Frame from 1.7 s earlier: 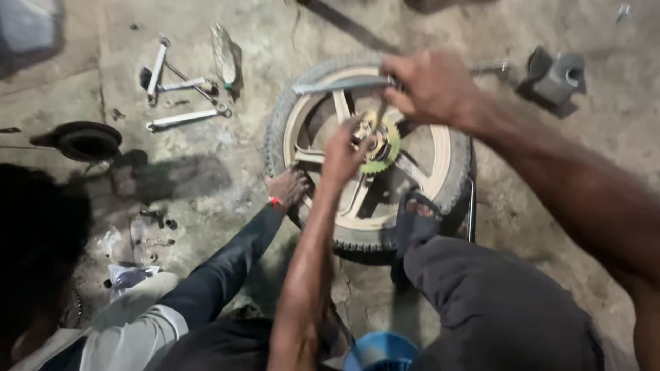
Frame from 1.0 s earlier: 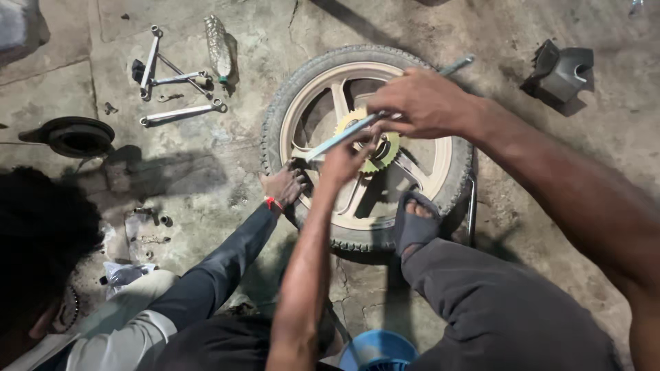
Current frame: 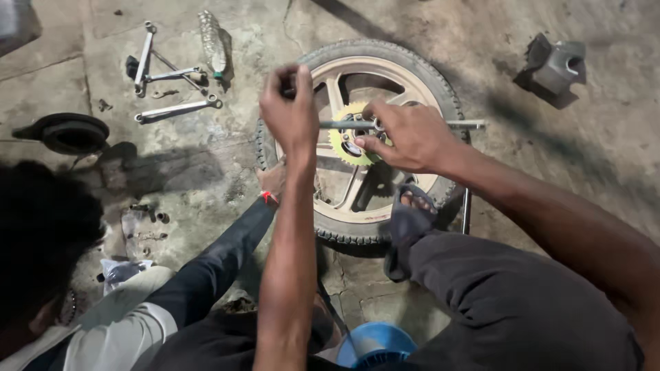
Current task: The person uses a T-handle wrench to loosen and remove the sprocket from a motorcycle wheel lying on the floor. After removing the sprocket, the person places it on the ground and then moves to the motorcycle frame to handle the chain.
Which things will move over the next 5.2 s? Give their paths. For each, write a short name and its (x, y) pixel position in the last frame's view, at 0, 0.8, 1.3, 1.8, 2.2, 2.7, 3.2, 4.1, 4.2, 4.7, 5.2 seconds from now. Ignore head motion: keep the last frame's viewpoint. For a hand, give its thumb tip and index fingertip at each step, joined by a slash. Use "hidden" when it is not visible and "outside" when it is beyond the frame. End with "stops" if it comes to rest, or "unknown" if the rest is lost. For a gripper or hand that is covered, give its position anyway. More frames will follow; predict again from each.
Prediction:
steel T-handle socket wrench: (377, 127) (383, 120) (394, 172) (396, 144) (391, 126) (400, 116) (387, 132) (390, 137) (392, 136) (419, 142) (388, 130)
left hand: (302, 71)/(301, 73) (310, 60)/(305, 58) (368, 150)/(374, 144) (359, 132)/(354, 125) (336, 116)/(333, 115) (358, 122)/(352, 118) (371, 138)/(366, 137) (386, 142)/(378, 139) (381, 139)/(372, 141) (375, 139)/(368, 150) (374, 135)/(368, 134)
right hand: (360, 142)/(373, 113) (402, 131)/(426, 134) (409, 181)/(413, 167) (403, 155)/(408, 138) (388, 136)/(396, 122) (398, 124)/(405, 116) (392, 136)/(392, 124) (398, 141)/(391, 128) (400, 143)/(399, 128) (421, 143)/(421, 137) (388, 151)/(369, 122)

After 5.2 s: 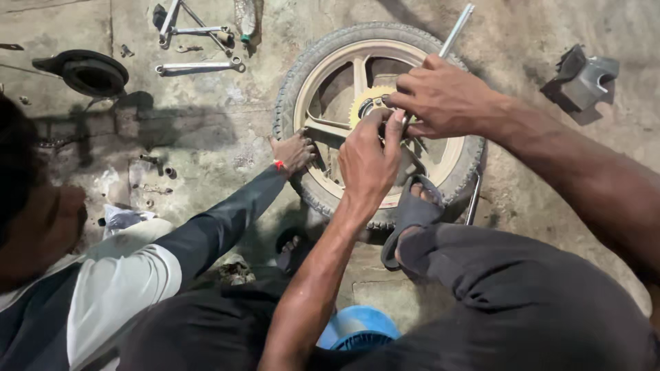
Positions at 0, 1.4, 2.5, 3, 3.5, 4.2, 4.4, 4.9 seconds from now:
steel T-handle socket wrench: (410, 111) outside outside (398, 10) (552, 94) (518, 214) (542, 211) (542, 211)
gold sprocket with hub carrier: (379, 115) (379, 115) (379, 115) (379, 115) (379, 115) (368, 122) (368, 116) (436, 93)
left hand: (397, 112)/(389, 112) (273, 133)/(273, 122) (267, 98)/(260, 83) (286, 67)/(292, 54) (338, 142)/(337, 140) (357, 142)/(355, 141) (355, 133)/(354, 131) (446, 161)/(440, 142)
right hand: (406, 135)/(392, 101) (420, 121)/(455, 96) (405, 114)/(450, 103) (391, 99)/(408, 63) (576, 96)/(584, 101) (505, 224)/(525, 221) (471, 203)/(478, 193) (470, 76)/(411, 106)

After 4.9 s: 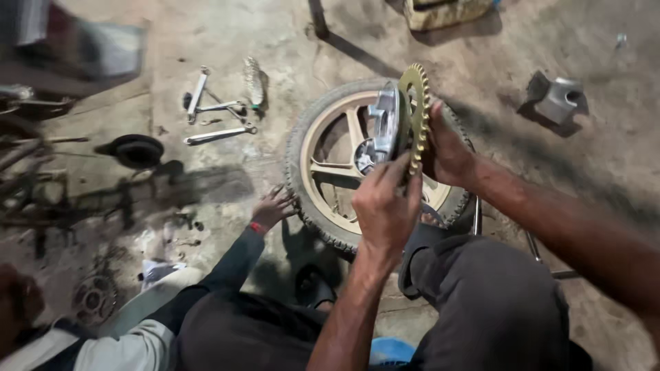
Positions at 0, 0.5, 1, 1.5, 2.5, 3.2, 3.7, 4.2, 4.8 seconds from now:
gold sprocket with hub carrier: (406, 122) (420, 191) (389, 199) (372, 176) (340, 214) (352, 221) (389, 234) (421, 218) (379, 260)
left hand: (417, 169)/(410, 155) (422, 243)/(372, 159) (405, 262)/(339, 160) (396, 274)/(333, 168) (404, 304)/(347, 211) (399, 297)/(371, 252) (396, 297)/(404, 296) (421, 288)/(338, 214) (451, 302)/(373, 215)
right hand: (432, 106)/(395, 135) (443, 137)/(391, 166) (413, 178)/(367, 202) (415, 184)/(370, 188) (439, 278)/(372, 183) (432, 265)/(380, 207) (458, 290)/(380, 211) (480, 236)/(404, 204) (454, 231)/(388, 175)

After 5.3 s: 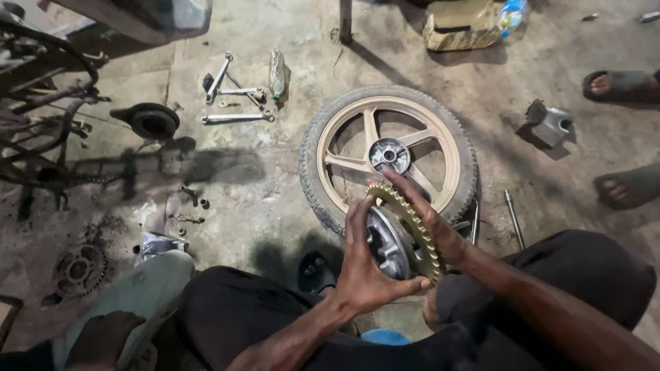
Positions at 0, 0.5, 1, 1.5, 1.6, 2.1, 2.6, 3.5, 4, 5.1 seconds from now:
gold sprocket with hub carrier: (400, 234) (436, 270) (348, 240) (266, 185) (265, 176) (268, 154) (275, 152) stops
left hand: (430, 285)/(367, 197) (454, 316)/(397, 200) (281, 229)/(327, 191) (180, 207)/(172, 197) (210, 232)/(190, 220) (179, 262)/(160, 259) (166, 285)/(159, 277) (208, 295)/(185, 276) (413, 237)/(410, 230) (389, 232)/(387, 230)
right hand: (436, 215)/(387, 171) (448, 216)/(407, 187) (352, 186)/(362, 173) (265, 146)/(275, 135) (265, 146)/(271, 136) (281, 150)/(278, 148) (379, 199)/(378, 198) (465, 288)/(454, 270) (427, 268)/(418, 257) (416, 261)/(408, 248)

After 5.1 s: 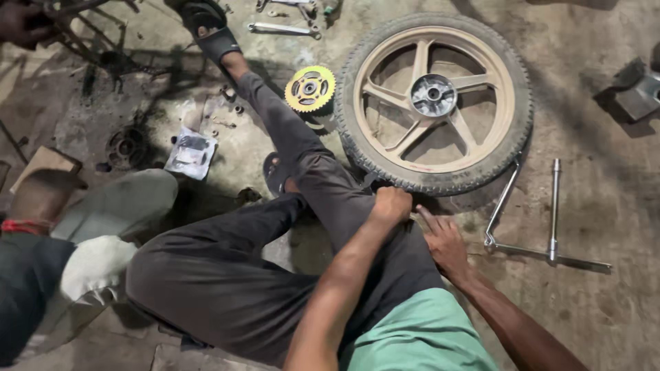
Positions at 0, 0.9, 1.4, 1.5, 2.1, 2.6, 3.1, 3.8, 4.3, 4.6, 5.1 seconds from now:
dirty brown cloth rag: (247, 196) (247, 196) (247, 196) (247, 196) (247, 196) (247, 196) (247, 196) (171, 177) (55, 147) (68, 71) (136, 65)
left hand: (404, 207)/(403, 204) (409, 205)/(409, 203) (397, 211)/(390, 189) (327, 228)/(312, 215) (269, 193)/(264, 190) (284, 171)/(278, 164) (250, 164)/(244, 160) (225, 215)/(215, 211) (89, 151)/(104, 157) (88, 39)/(100, 62) (130, 92)/(139, 108)
right hand: (418, 243)/(416, 228) (433, 238)/(427, 225) (450, 242)/(446, 238) (440, 225)/(438, 219) (445, 174)/(449, 167) (425, 140)/(432, 136) (402, 116)/(410, 112) (390, 128)/(397, 121) (317, 41)/(322, 26) (158, 87)/(142, 49) (193, 56)/(210, 70)

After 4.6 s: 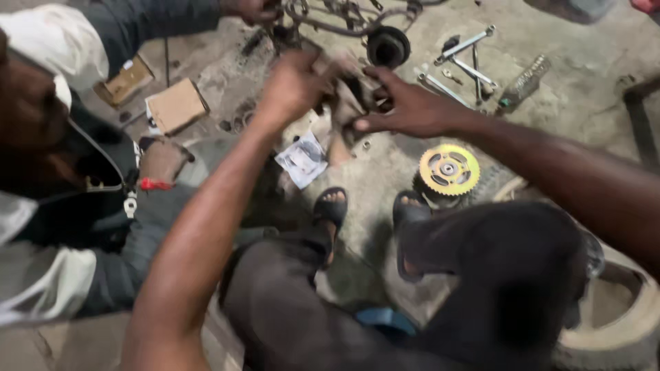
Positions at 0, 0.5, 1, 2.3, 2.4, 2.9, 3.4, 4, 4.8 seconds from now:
dirty brown cloth rag: (345, 103) (351, 97) (381, 119) (359, 64) (361, 61) (357, 54) (357, 71) (339, 66) (344, 75)
left hand: (342, 57)/(328, 72) (307, 85)/(302, 99) (367, 102)/(364, 99) (354, 46)/(351, 54) (355, 45)/(350, 58) (356, 44)/(351, 54) (332, 72)/(331, 74) (317, 74)/(308, 63) (329, 103)/(325, 102)
right hand: (365, 121)/(365, 76) (382, 87)/(383, 103) (377, 95)/(380, 98) (378, 66)/(377, 66) (376, 47)/(374, 49) (373, 25)/(372, 31) (406, 30)/(407, 33) (388, 28)/(389, 20) (390, 35)/(390, 31)

